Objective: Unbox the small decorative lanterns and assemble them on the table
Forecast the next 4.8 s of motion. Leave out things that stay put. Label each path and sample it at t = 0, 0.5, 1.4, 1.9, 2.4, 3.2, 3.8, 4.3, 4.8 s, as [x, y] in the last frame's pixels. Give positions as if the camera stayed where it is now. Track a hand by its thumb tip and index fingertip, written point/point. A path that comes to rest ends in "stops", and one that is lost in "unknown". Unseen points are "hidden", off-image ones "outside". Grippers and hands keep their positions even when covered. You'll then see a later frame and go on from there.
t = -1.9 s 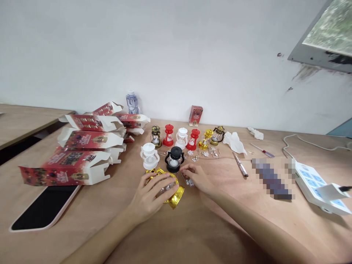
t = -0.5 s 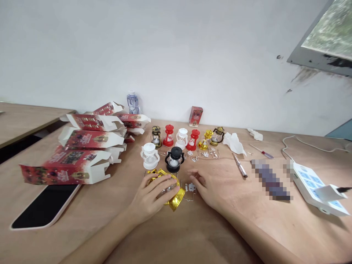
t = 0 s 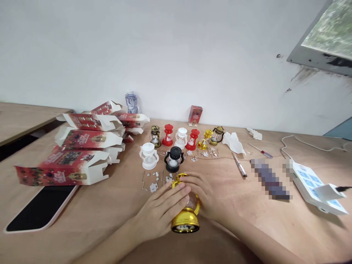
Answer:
large gold lantern: [185, 206] [203, 166] [198, 159] stops
red printed lantern box: [195, 116] [195, 116] [195, 116] [195, 116] [197, 116] [181, 180] [169, 179] [172, 183] hidden
left hand: [179, 211]/[190, 198] [183, 223]/[191, 222] [197, 231]/[205, 198] [194, 224]/[200, 191] [189, 215]/[197, 185] [169, 185]/[160, 165] [154, 180]/[153, 166] [160, 195]/[152, 171] unknown
right hand: [186, 198]/[180, 186] [213, 163]/[204, 158] [195, 133]/[196, 127] [196, 115]/[198, 100] [196, 118]/[196, 109] [203, 183]/[199, 163] [200, 185]/[190, 187] [191, 182]/[187, 187] [241, 150]/[236, 149]

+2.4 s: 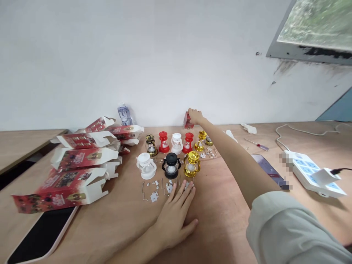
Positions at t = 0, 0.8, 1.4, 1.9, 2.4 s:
red printed lantern box: [189, 120] [176, 187] [165, 187] [169, 192] hidden
left hand: [192, 220]/[197, 188] [166, 194]/[157, 175] [152, 190]/[151, 176] [159, 205]/[150, 181] unknown
right hand: [189, 121]/[188, 113] [199, 187]/[194, 167] [197, 189]/[189, 192] [189, 187]/[186, 192] [232, 149]/[228, 148]

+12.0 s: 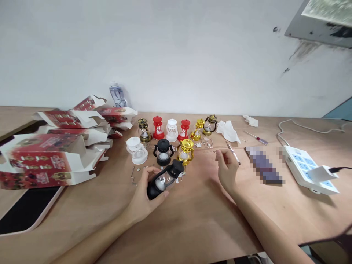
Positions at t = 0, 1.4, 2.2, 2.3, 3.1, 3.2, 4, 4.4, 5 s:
black lantern: [165, 180] [160, 195] [165, 197] [164, 196] [165, 200] [165, 200] [166, 203] [168, 208] [164, 196]
silver wire lantern handle: [219, 150] [195, 171] [198, 173] stops
small white battery cover: hidden [162, 194] [169, 197] [169, 195] [171, 201] [171, 202] [173, 207] [174, 210] [196, 171]
left hand: [166, 189]/[160, 174] [162, 190]/[166, 179] [164, 191]/[172, 182] [163, 191]/[171, 182] [168, 196]/[175, 185] [168, 197]/[175, 186] [171, 196]/[176, 187] [172, 200]/[180, 190] [163, 191]/[169, 180]
right hand: [216, 152]/[213, 157] [190, 182]/[187, 182] [184, 189]/[181, 190] [191, 177]/[189, 178] [178, 195]/[174, 197] [178, 196]/[174, 198] [180, 198]/[174, 201] [183, 202]/[177, 207] [202, 168]/[198, 171]

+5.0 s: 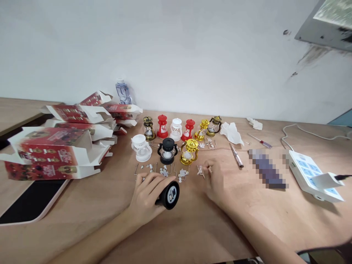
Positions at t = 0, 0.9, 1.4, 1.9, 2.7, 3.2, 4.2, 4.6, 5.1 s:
black lantern: [168, 194] [169, 198] [169, 199] [169, 197] [165, 189] [162, 188] [157, 187] [159, 186] [159, 189]
left hand: [167, 189]/[174, 178] [175, 197]/[179, 184] [176, 197]/[179, 185] [175, 195]/[179, 183] [166, 186]/[171, 175] unknown
right hand: [206, 168]/[202, 171] [177, 201]/[177, 203] [178, 200]/[178, 202] [178, 200]/[177, 201] [184, 185]/[186, 184] [171, 194]/[171, 206] [206, 166]/[204, 167] [205, 164]/[202, 165] [221, 188]/[218, 189]

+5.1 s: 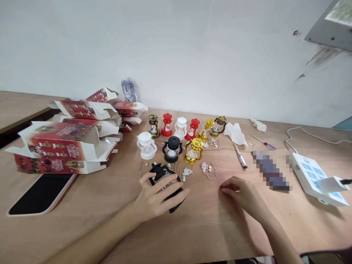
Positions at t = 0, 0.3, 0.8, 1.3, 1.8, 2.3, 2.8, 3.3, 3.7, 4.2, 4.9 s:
black lantern: [172, 149] [172, 149] [172, 149] [172, 149] [172, 149] [172, 149] [170, 151] [181, 158] [177, 195] [184, 211] [183, 212]
black lantern: [166, 186] [167, 186] [186, 211] [228, 146] [210, 148] stops
left hand: [176, 190]/[186, 191] [177, 192]/[187, 193] [193, 243]/[204, 246] [189, 225]/[201, 210] [189, 225]/[198, 210] [187, 227]/[199, 210] [187, 223]/[197, 212] [181, 202]/[177, 166] [184, 220]/[185, 177] [170, 171]/[172, 169] [168, 173]/[166, 174]
right hand: [225, 188]/[222, 189] [221, 179]/[219, 180] [196, 207]/[187, 194] [236, 146]/[242, 136] [214, 145]/[218, 136] [217, 139]/[217, 136] [169, 152]/[166, 138] [193, 165]/[192, 158] [166, 213]/[172, 181] [174, 211]/[176, 196] [170, 204]/[175, 195]

